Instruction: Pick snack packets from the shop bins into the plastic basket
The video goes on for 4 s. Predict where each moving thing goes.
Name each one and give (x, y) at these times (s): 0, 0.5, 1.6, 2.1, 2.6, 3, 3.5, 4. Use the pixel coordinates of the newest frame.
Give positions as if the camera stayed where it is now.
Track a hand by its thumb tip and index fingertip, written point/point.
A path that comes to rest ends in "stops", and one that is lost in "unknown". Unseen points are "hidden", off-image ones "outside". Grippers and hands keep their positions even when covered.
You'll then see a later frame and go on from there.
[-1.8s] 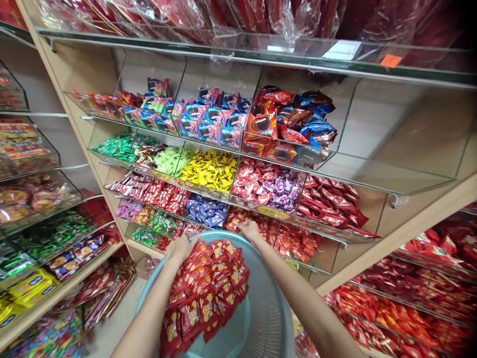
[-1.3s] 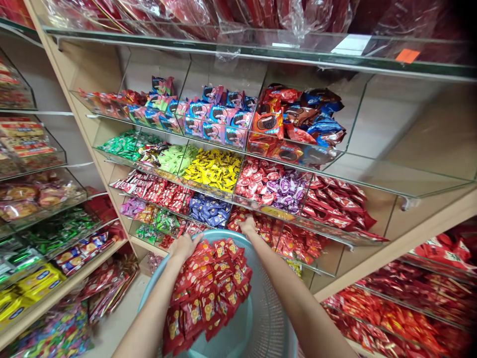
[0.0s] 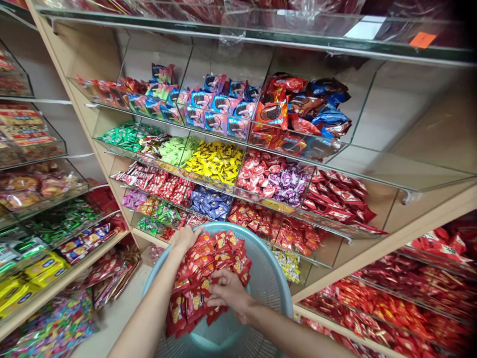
light blue plastic basket: (218, 296) (217, 296) (217, 286) (217, 285) (217, 287) (217, 290) (217, 297) (217, 297)
red snack packet: hidden hidden hidden hidden (254, 221) (257, 228) (225, 274) (214, 288)
right hand: (206, 287)/(213, 278) (198, 300)/(209, 286) (236, 219)/(243, 222) unknown

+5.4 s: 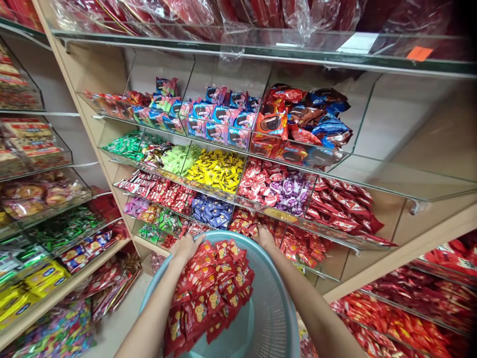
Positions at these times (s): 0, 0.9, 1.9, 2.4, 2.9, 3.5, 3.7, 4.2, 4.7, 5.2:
light blue plastic basket: (219, 301) (219, 309) (220, 305) (220, 299) (220, 304) (219, 310) stops
red snack packet: (253, 231) (227, 267) hidden hidden hidden hidden hidden hidden hidden hidden
red snack packet: hidden hidden hidden hidden (259, 231) (239, 272) (220, 292) (194, 308) (189, 316) hidden
right hand: (252, 236)/(256, 227) (230, 278)/(226, 263) (242, 236)/(239, 233) (247, 226)/(252, 230) (259, 226)/(261, 227) (242, 267)/(242, 265) (222, 291)/(224, 283) (193, 309)/(193, 300) (189, 315)/(193, 304) (202, 279)/(203, 279)

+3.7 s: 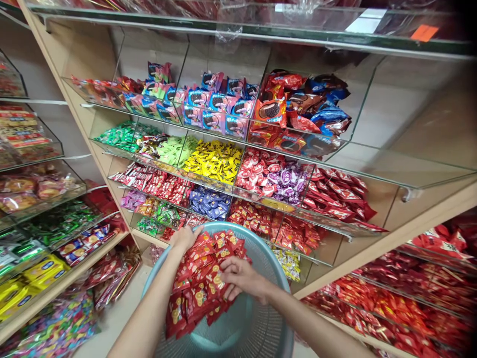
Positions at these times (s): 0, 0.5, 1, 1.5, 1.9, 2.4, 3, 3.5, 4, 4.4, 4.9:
light blue plastic basket: (217, 296) (218, 296) (218, 296) (216, 294) (216, 290) (217, 288) (218, 290) (218, 296) (217, 294) (217, 292) (217, 285)
red snack packet: (219, 278) (194, 294) (189, 301) hidden hidden hidden hidden hidden hidden hidden hidden
red snack packet: hidden hidden hidden hidden hidden (250, 222) (255, 218) (212, 277) (202, 288) hidden hidden
right hand: (221, 277)/(223, 270) (193, 295)/(193, 287) (190, 301)/(193, 290) (202, 267)/(202, 267) (250, 221)/(251, 220) (243, 226)/(251, 222) (257, 218)/(259, 214) (214, 271)/(213, 262) (204, 281)/(202, 269) (227, 227)/(229, 228) (231, 216)/(238, 216)

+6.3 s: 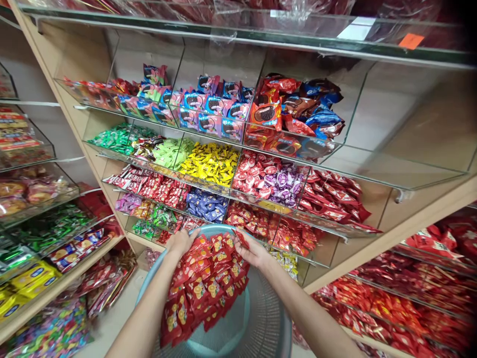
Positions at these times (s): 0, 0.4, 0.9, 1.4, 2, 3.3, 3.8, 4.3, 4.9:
red snack packet: (240, 242) (245, 258) (237, 276) (232, 283) (229, 284) hidden hidden hidden hidden
red snack packet: hidden hidden hidden hidden hidden hidden (248, 221) (246, 229) (232, 275)
right hand: (238, 230)/(235, 231) (244, 246)/(243, 251) (236, 275)/(242, 271) (232, 282)/(238, 280) (230, 284)/(237, 283) unknown

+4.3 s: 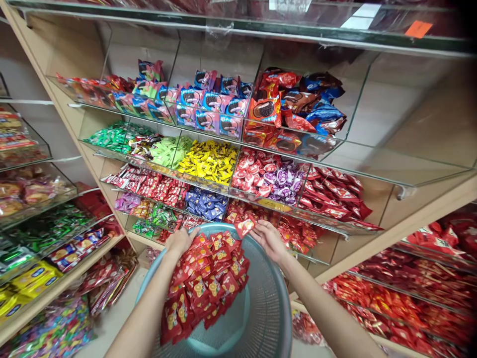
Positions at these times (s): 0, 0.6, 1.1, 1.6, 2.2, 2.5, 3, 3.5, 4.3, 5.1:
red snack packet: (245, 228) (232, 275) (228, 278) (230, 275) hidden hidden hidden hidden hidden hidden
red snack packet: hidden hidden hidden hidden (250, 222) (248, 222) (249, 220) (243, 251) (237, 263) (237, 264)
right hand: (257, 227)/(260, 223) (240, 271)/(244, 266) (232, 277)/(237, 271) (240, 261)/(244, 261) (250, 220)/(252, 222) (246, 221)/(249, 224) (248, 216)/(251, 217) (245, 249)/(246, 249) (239, 264)/(241, 260) (238, 261)/(242, 259)

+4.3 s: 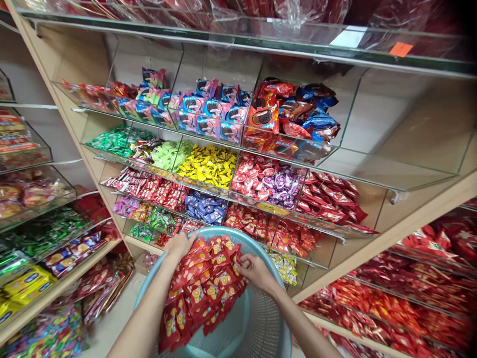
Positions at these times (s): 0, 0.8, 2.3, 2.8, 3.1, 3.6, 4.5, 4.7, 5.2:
red snack packet: hidden hidden hidden hidden hidden (242, 227) (248, 235) (246, 244) (262, 255)

